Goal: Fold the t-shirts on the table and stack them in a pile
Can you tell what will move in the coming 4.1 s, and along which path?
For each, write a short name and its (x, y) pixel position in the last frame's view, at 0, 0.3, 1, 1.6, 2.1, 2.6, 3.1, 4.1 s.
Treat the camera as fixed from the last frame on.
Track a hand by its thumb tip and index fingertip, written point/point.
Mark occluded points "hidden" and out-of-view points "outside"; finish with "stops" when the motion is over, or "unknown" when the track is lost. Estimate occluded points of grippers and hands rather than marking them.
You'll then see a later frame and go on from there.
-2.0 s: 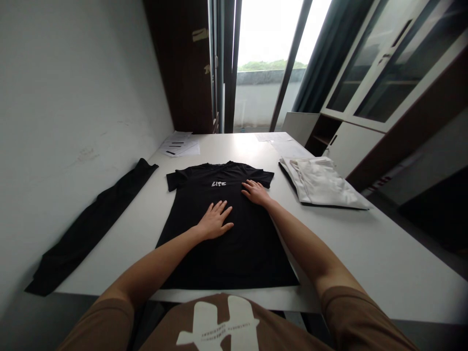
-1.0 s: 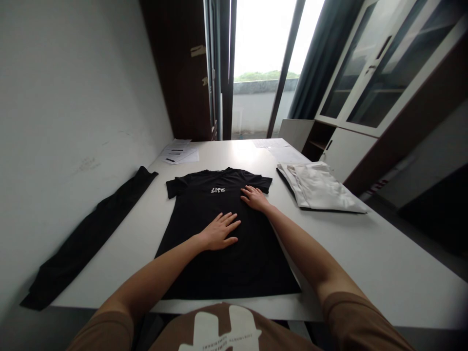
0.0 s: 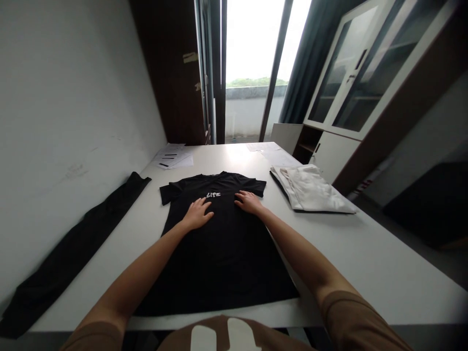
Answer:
left hand: (214, 211)/(212, 201) (212, 196)/(210, 188) (199, 189)/(195, 184) (207, 190)/(207, 184) (205, 184)/(203, 177) (205, 178)/(202, 173) (208, 186)/(210, 181) (205, 179)/(206, 175)
right hand: (235, 200)/(235, 193) (222, 203)/(222, 196) (224, 187)/(226, 181) (221, 188)/(220, 182) (224, 180)/(227, 175) (225, 176)/(228, 170) (217, 187)/(216, 182) (222, 181)/(221, 176)

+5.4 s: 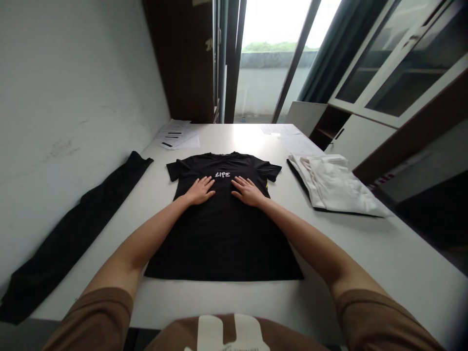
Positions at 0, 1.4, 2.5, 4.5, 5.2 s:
black printed t-shirt: (224, 205) (224, 205) (220, 207) (208, 211) (208, 211)
left hand: (215, 192)/(215, 181) (202, 247)/(210, 224) (269, 270)/(280, 245) (242, 268)/(246, 273) (238, 273)/(244, 272)
right hand: (235, 191)/(234, 180) (251, 226)/(250, 205) (275, 173)/(282, 171) unknown

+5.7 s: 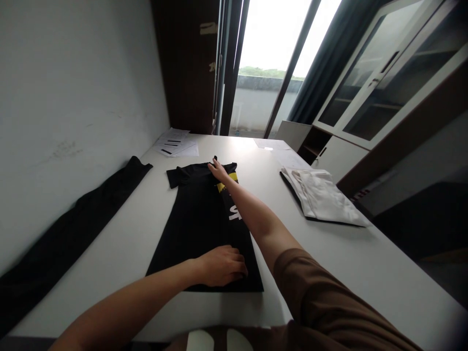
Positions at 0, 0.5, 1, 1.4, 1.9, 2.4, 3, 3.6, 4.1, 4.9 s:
black printed t-shirt: (208, 217) (207, 219) (208, 219) (208, 216) (206, 219) (211, 217) (206, 220) (203, 220) (219, 221) (225, 221)
left hand: (242, 280)/(246, 279) (247, 283)/(242, 283) (246, 274)/(244, 271) (245, 280)/(254, 260) (248, 282)/(257, 262) (225, 239)/(232, 240) (165, 241)/(159, 242) (168, 265)/(168, 258) (215, 273)/(218, 268) (232, 285)/(231, 283)
right hand: (208, 165)/(211, 161) (225, 177)/(224, 176) (221, 181)/(222, 174) (224, 178)/(228, 172) (225, 176)/(227, 171) (211, 183)/(210, 176) (179, 179)/(180, 174) (183, 169)/(182, 170) (232, 167)/(231, 166) (236, 174)/(240, 165)

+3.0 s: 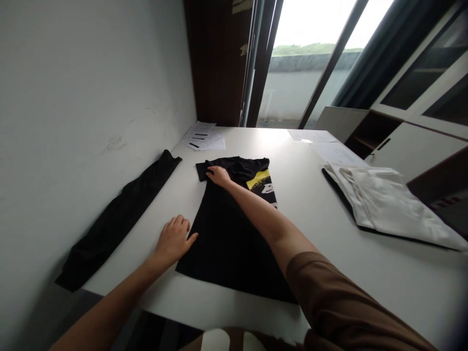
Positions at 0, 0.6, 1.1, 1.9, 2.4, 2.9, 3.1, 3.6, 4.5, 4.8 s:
black printed t-shirt: (235, 216) (233, 217) (251, 220) (257, 221) (256, 221) (252, 233) (250, 232) (248, 231) (253, 232) (256, 234)
left hand: (195, 233)/(190, 233) (198, 257)/(198, 250) (246, 274)/(249, 269) (265, 290)/(264, 288) (260, 271)/(257, 256) (258, 292)/(255, 288) (258, 303)/(256, 300) (265, 279)/(263, 272) (258, 278)/(268, 278) (252, 275)/(263, 283)
right hand: (207, 173)/(208, 168) (210, 163)/(210, 164) (263, 161)/(261, 161) (268, 169)/(272, 159) (248, 169)/(247, 168) (233, 169)/(239, 169) (233, 167)/(235, 168) (234, 167)/(233, 167) (258, 190)/(256, 182) (266, 192)/(263, 185)

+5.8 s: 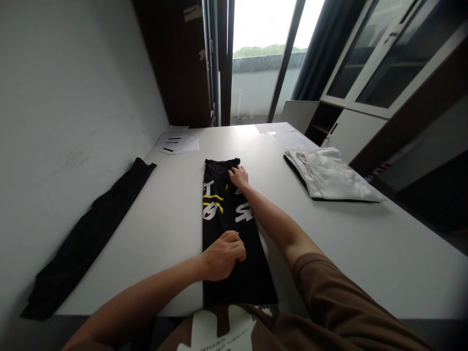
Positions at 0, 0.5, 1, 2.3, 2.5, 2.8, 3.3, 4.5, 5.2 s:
black printed t-shirt: (230, 219) (230, 219) (229, 220) (229, 224) (230, 224) (230, 224) (230, 224) (232, 221) (236, 243)
left hand: (232, 259)/(242, 264) (237, 249)/(242, 228) (238, 250)/(242, 229) (238, 251)/(243, 230) (232, 248)/(241, 235) (227, 248)/(233, 254) (233, 249)/(242, 249) (209, 255)/(224, 247) (215, 270)/(210, 286)
right hand: (229, 170)/(232, 168) (231, 174)/(231, 168) (224, 173)/(221, 168) (214, 190)/(211, 180) (225, 186)/(221, 180) (249, 209)/(240, 203) (264, 273)/(244, 257) (255, 251)/(252, 253) (263, 287)/(274, 284)

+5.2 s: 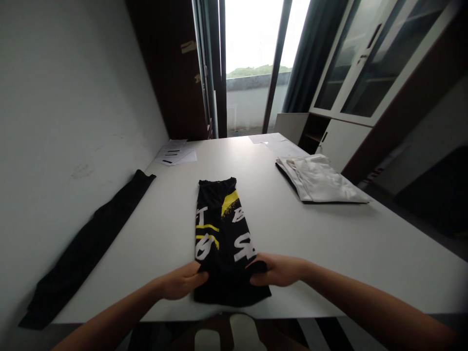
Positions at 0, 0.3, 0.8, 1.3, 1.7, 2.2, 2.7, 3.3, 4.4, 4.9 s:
black printed t-shirt: (224, 239) (223, 240) (219, 218) (219, 219) (217, 210) stops
left hand: (207, 268)/(204, 286) (197, 217)/(205, 227) (202, 190)/(202, 193) (209, 198)/(209, 193) (214, 202)/(213, 194) (208, 191)/(205, 185) (232, 226)/(237, 214) (237, 237)/(251, 230) (247, 261)/(259, 242) (235, 255)/(248, 238)
right hand: (250, 281)/(262, 280) (236, 215)/(234, 218) (226, 186)/(227, 186) (232, 184)/(232, 182) (218, 202)/(220, 191) (221, 191)/(225, 182) (225, 188)/(226, 180) (229, 186)/(228, 178) (228, 191)/(226, 183) (233, 181)/(233, 176)

